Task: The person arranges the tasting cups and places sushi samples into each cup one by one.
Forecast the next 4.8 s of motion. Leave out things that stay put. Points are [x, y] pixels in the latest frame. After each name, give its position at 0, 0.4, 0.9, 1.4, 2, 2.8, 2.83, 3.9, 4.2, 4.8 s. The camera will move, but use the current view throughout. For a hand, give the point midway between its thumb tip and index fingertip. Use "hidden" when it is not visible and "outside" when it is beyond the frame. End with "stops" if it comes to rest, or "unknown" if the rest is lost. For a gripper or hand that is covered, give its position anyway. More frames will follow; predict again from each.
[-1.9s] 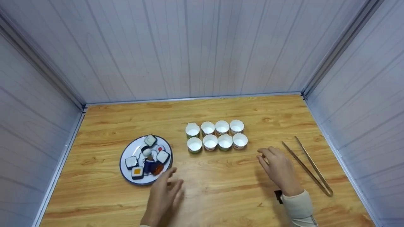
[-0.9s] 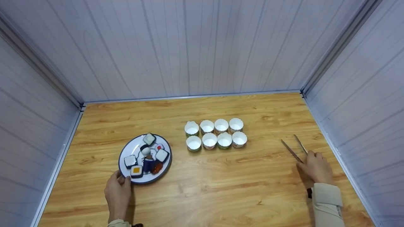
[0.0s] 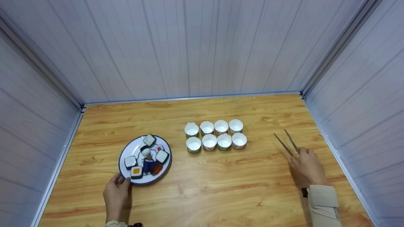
metal tongs: [300, 157] [268, 150] [224, 152] [197, 159] [189, 163] [183, 162] [183, 162] [194, 151] [205, 143] [209, 143]
white-topped square sushi roll: [162, 157] [162, 157] [162, 157] [162, 157] [162, 157] [161, 154] [161, 154] [172, 139] [185, 129] [190, 129]
right hand: [293, 154] [263, 146] [219, 148] [191, 158] [185, 163] [179, 160] [180, 160] [191, 150] [201, 141] [205, 140]

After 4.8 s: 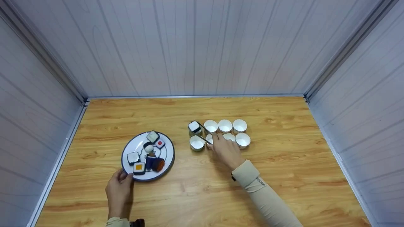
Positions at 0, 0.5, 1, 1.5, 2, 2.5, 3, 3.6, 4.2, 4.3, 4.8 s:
metal tongs: [214, 142] [214, 142] [212, 143] [196, 162] [187, 172] [185, 172] [187, 171] [208, 152] [229, 140] stops
red roe sushi: [158, 165] [158, 165] [158, 165] [158, 165] [158, 165] [159, 164] [161, 161] [184, 138] [208, 124] [211, 122] [212, 125]
right hand: [209, 139] [210, 140] [206, 141] [190, 159] [182, 171] [181, 172] [183, 170] [204, 151] [225, 137] stops

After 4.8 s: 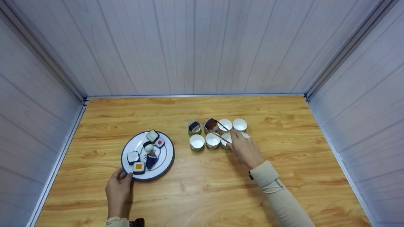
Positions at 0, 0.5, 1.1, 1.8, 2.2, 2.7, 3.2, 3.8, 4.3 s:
metal tongs: [232, 139] [233, 138] [206, 153] [177, 168] [176, 169] [176, 168] [181, 162] [215, 146] [243, 141]
dark cone hand roll sushi: [151, 160] [151, 160] [151, 160] [151, 160] [151, 160] [151, 160] [156, 153] [191, 131] [223, 123]
right hand: [227, 136] [227, 137] [199, 150] [172, 167] [171, 167] [171, 166] [177, 161] [210, 145] [237, 139]

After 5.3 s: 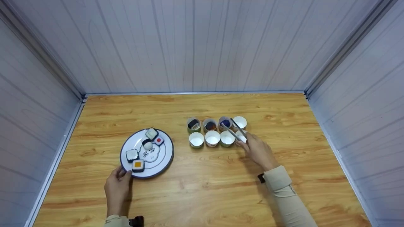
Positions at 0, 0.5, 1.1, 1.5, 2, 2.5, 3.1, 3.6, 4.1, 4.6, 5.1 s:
metal tongs: [244, 137] [236, 139] [192, 147] [180, 144] [172, 145] [170, 145] [172, 145] [196, 141] [235, 137] [256, 137] [257, 138]
square sushi with pale green center: [151, 134] [151, 134] [151, 134] [151, 134] [151, 134] [151, 135] [153, 133] [175, 129] [214, 122] [240, 121] [240, 122]
right hand: [239, 138] [229, 136] [186, 144] [174, 142] [168, 140] [165, 142] [169, 143] [193, 141] [231, 137] [253, 136] [253, 138]

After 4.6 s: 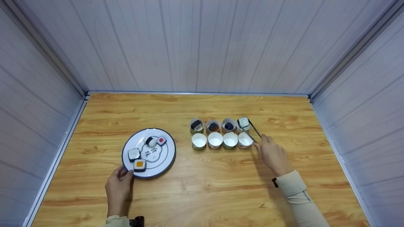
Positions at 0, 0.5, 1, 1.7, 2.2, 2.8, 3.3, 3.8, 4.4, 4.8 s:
metal tongs: [259, 140] [260, 141] [257, 140] [208, 152] [173, 172] [165, 172] [168, 171] [195, 161] [221, 152] [221, 153]
square sushi with orange center: [140, 165] [140, 165] [140, 165] [140, 165] [140, 165] [140, 165] [143, 162] [170, 147] [200, 137] [199, 138]
right hand: [256, 139] [256, 141] [252, 139] [202, 151] [168, 171] [161, 174] [164, 171] [190, 158] [217, 151] [215, 152]

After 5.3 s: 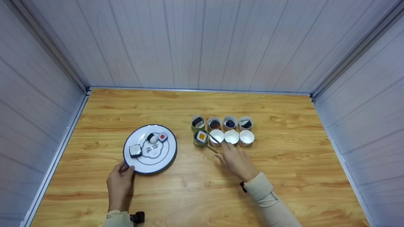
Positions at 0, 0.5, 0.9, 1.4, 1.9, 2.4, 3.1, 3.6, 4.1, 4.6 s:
metal tongs: [222, 150] [214, 149] [192, 149] [183, 147] [182, 147] [186, 146] [230, 147] [236, 150] [236, 149] [221, 153]
small sushi with red center: [163, 137] [163, 137] [163, 137] [163, 137] [163, 137] [165, 134] [210, 131] [218, 135] stops
right hand: [217, 149] [208, 146] [188, 147] [180, 147] [179, 146] [182, 146] [226, 149] [233, 150] [231, 148] [213, 150]

